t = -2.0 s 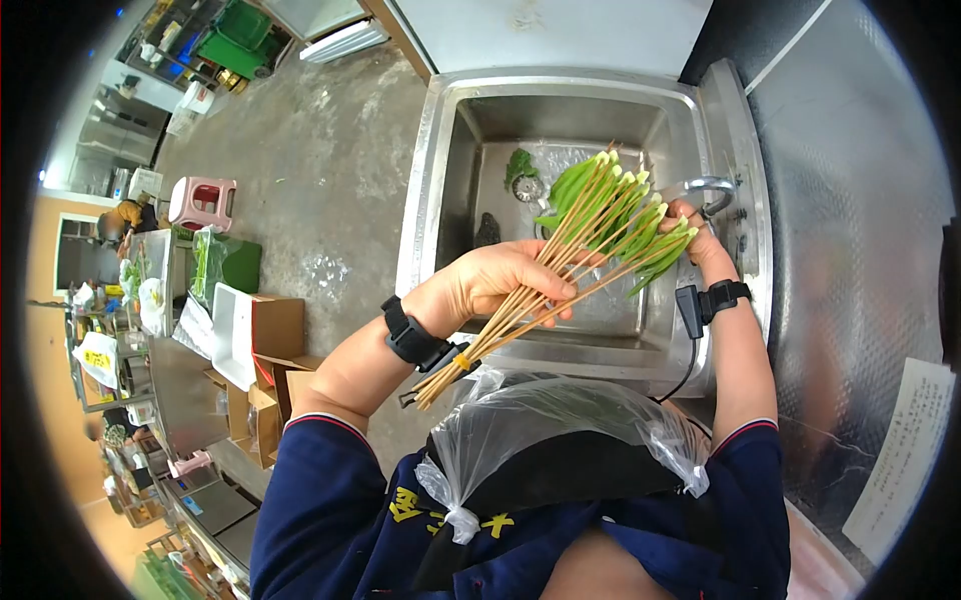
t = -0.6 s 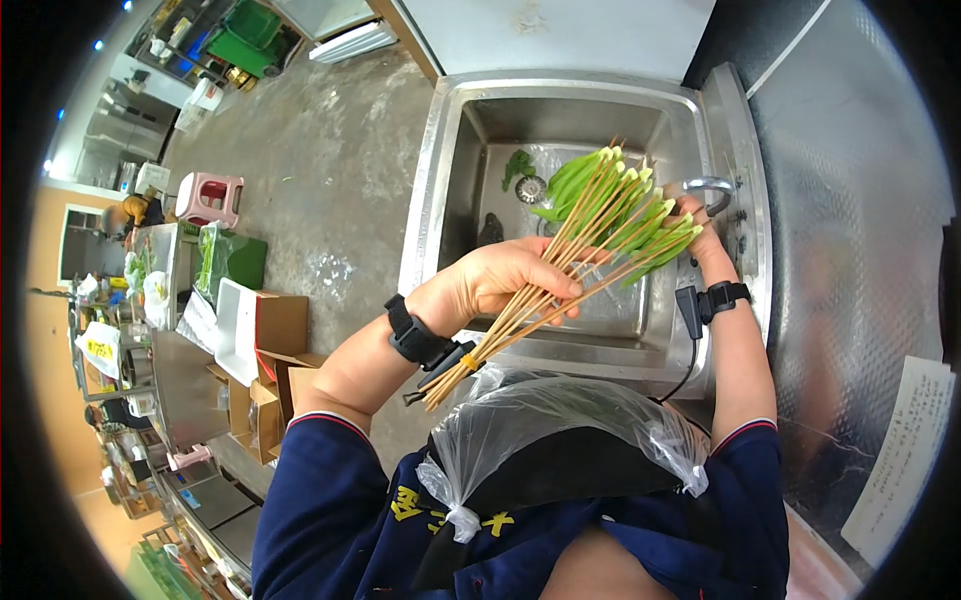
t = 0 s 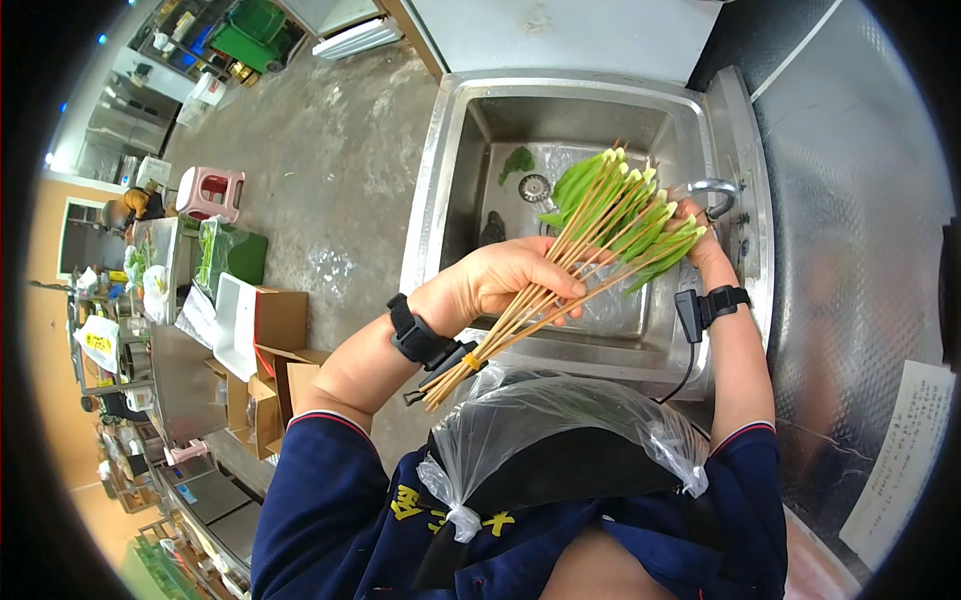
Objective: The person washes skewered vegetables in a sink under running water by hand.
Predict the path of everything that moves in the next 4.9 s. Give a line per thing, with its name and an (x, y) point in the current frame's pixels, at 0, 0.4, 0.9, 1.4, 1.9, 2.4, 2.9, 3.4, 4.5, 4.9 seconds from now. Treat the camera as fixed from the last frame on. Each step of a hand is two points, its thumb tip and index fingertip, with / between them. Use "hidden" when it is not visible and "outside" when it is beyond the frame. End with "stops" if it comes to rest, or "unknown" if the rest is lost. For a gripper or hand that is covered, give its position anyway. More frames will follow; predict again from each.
bundle of skewered leafy greens: (583, 250) (586, 249) (576, 245) (581, 247) (585, 248) (586, 247) (598, 247) (602, 240) stops
left hand: (586, 284)/(608, 258) (586, 286)/(609, 259) (575, 278)/(596, 254) (582, 278)/(602, 254) (583, 280)/(605, 256) (585, 278)/(610, 255) (581, 289)/(606, 263) (602, 269)/(626, 249) (601, 261)/(620, 246) (609, 254)/(621, 244)
right hand: (657, 216)/(651, 210) (661, 211)/(658, 207) (656, 204)/(654, 197) (658, 208)/(656, 202) (661, 214)/(655, 204) (679, 209)/(670, 203) (663, 233)/(658, 215) (673, 211)/(670, 203) (676, 223)/(661, 211) (675, 217)/(663, 206)

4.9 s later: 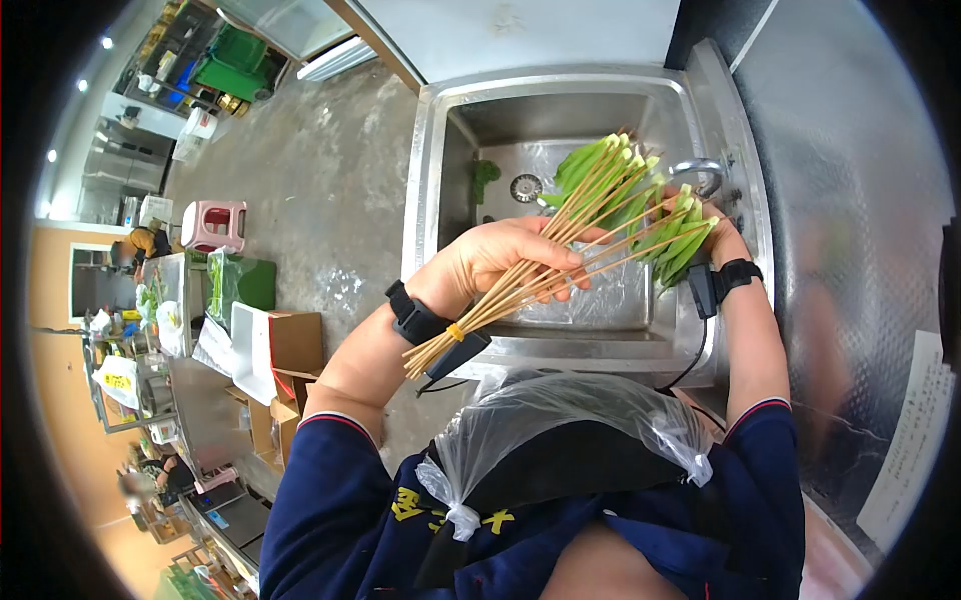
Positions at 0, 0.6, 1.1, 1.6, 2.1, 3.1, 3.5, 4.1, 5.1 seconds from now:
bundle of skewered leafy greens: (586, 228) (589, 229) (588, 230) (594, 222) (596, 211) (602, 216) (600, 227) (578, 251) (586, 249)
left hand: (585, 251)/(602, 237) (591, 250)/(610, 238) (584, 251)/(607, 241) (591, 218)/(609, 225) (595, 192)/(619, 202) (601, 196)/(623, 205) (609, 213)/(626, 224) (570, 260)/(603, 229) (564, 224)/(602, 227)
right hand: (664, 201)/(651, 192) (672, 189)/(654, 191) (667, 188)/(658, 190) (666, 183)/(651, 189) (650, 185)/(644, 203) (652, 182)/(642, 199) (655, 182)/(644, 198) (652, 224)/(639, 223) (644, 216)/(641, 207)

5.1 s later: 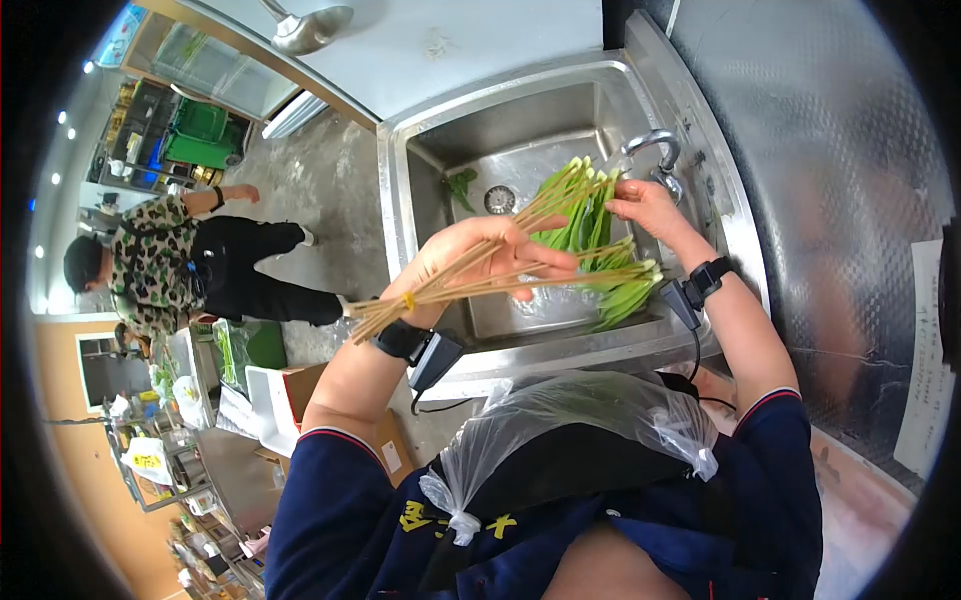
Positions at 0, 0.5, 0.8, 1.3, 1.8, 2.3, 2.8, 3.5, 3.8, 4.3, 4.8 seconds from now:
right hand: (610, 202)/(606, 193) (606, 194)/(603, 192) (602, 199)/(595, 194) (601, 191)/(601, 184) (606, 197)/(598, 187) (599, 195)/(600, 181) (612, 190)/(604, 180) (603, 197)/(602, 188) (605, 194)/(603, 191) (605, 195)/(604, 178) (590, 196)/(593, 186)

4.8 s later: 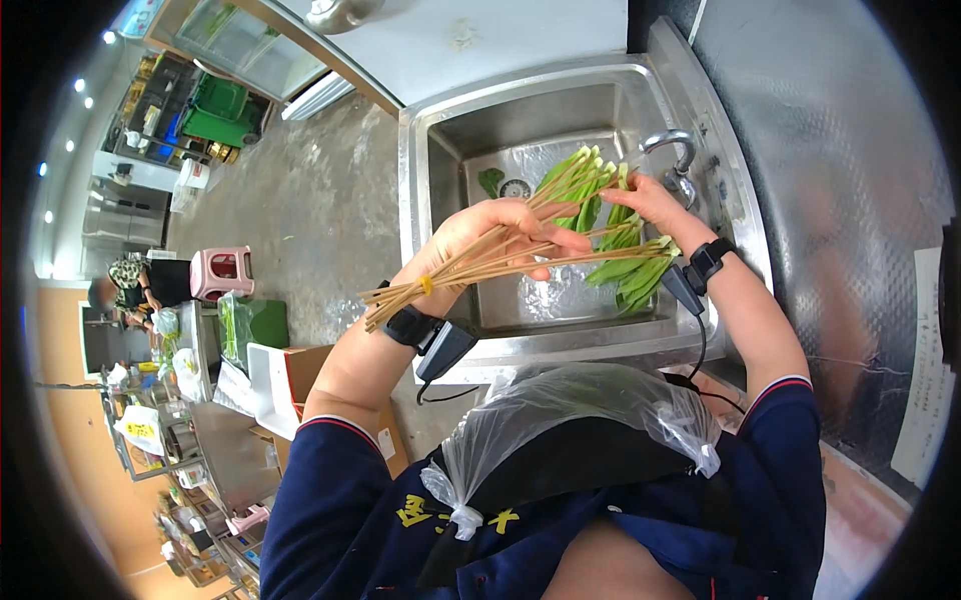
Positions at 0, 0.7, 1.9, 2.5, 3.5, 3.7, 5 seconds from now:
bundle of skewered leafy greens: (568, 232) (579, 229) (591, 241) (577, 234) (583, 247) (586, 247) (598, 250)
left hand: (534, 221)/(572, 211) (538, 202)/(577, 202) (551, 214)/(573, 228) (548, 219)/(577, 211) (520, 255)/(553, 249) (520, 254)/(550, 254) (545, 235)/(579, 222)
right hand: (605, 192)/(608, 184) (622, 199)/(623, 194) (623, 187)/(627, 192) (621, 196)/(612, 182) (621, 192)/(623, 171) (623, 193)/(624, 171) (626, 193)/(624, 178)

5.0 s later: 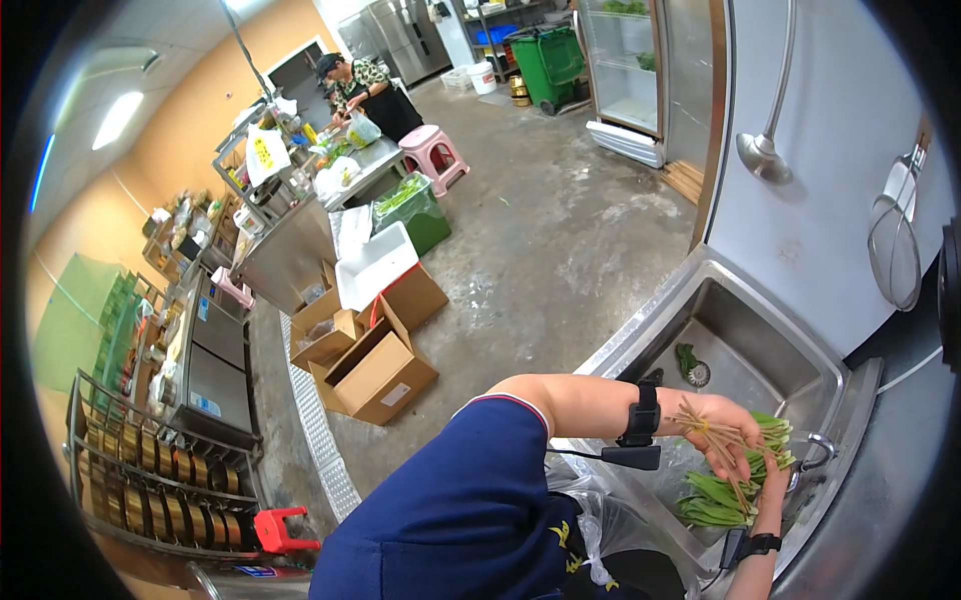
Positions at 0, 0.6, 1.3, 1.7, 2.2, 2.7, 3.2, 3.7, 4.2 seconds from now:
bundle of skewered leafy greens: (733, 468) (738, 452) (735, 451) (738, 451) (729, 450) (736, 447) (730, 445) (727, 450) (729, 454)
left hand: (752, 438)/(759, 446) (756, 434)/(763, 441) (758, 421)/(762, 436) (765, 417)/(769, 437) (747, 444)/(756, 444) (732, 435)/(745, 438) (744, 440)/(756, 438) (742, 449)/(757, 441) (742, 430)/(754, 435)
right hand: (769, 450)/(774, 441) (772, 448)/(774, 444) (768, 448)/(767, 444) (770, 448)/(768, 445) (763, 455)/(774, 431) (791, 449)/(787, 443) (797, 445)/(796, 440) (783, 448)/(785, 448) (780, 449)/(781, 442)

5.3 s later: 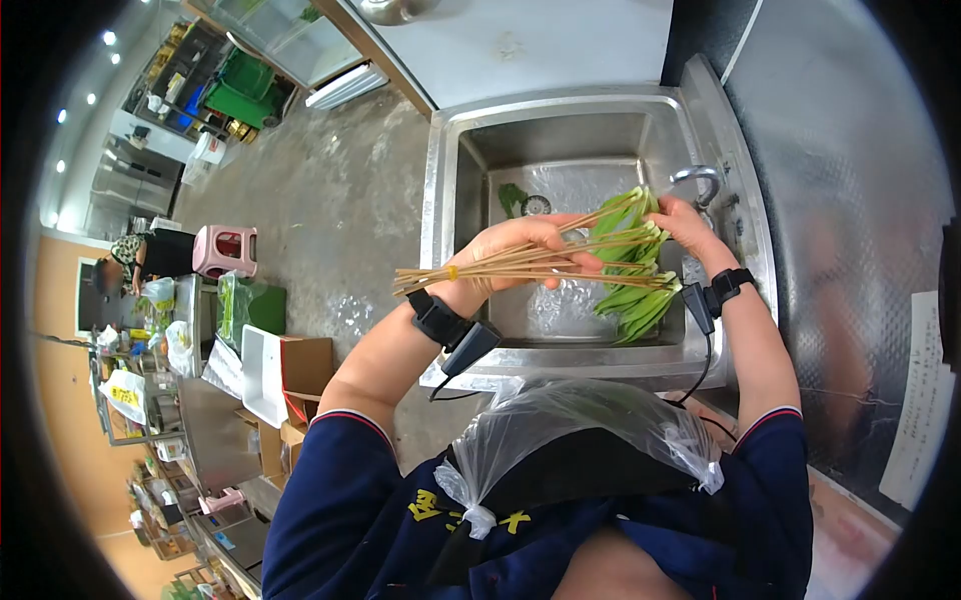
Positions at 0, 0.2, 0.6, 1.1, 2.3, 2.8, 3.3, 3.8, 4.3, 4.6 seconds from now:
bundle of skewered leafy greens: (595, 256) (594, 256) (600, 258) (604, 267) (611, 266) (620, 267) (614, 268) stops
left hand: (559, 236)/(592, 221) (560, 236)/(591, 222) (565, 237)/(595, 220) (587, 252)/(612, 235) (585, 245)/(610, 222) (591, 247)/(620, 225) (583, 248)/(612, 223) (585, 247)/(614, 222) (583, 246)/(611, 223) (585, 244)/(606, 239)

